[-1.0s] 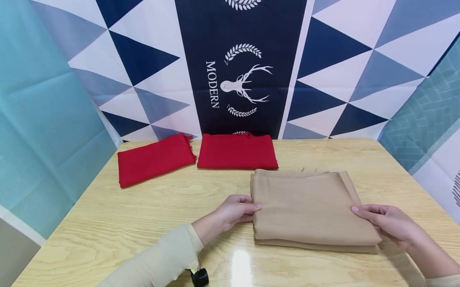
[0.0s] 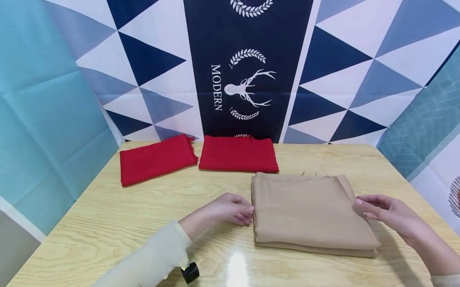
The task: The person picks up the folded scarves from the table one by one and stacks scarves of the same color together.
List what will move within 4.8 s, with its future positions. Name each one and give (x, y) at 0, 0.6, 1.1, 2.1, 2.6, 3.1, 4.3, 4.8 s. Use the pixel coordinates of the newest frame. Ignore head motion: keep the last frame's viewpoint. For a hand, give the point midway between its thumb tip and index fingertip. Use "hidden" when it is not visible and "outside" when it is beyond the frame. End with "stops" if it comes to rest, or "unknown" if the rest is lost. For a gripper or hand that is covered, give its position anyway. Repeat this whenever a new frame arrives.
left hand: (260, 211) (240, 194) (230, 183) (221, 152) (216, 142) (210, 141) (210, 144) (211, 145)
right hand: (367, 202) (351, 178) (321, 164) (288, 138) (286, 135) (286, 139) (281, 152) (277, 152)

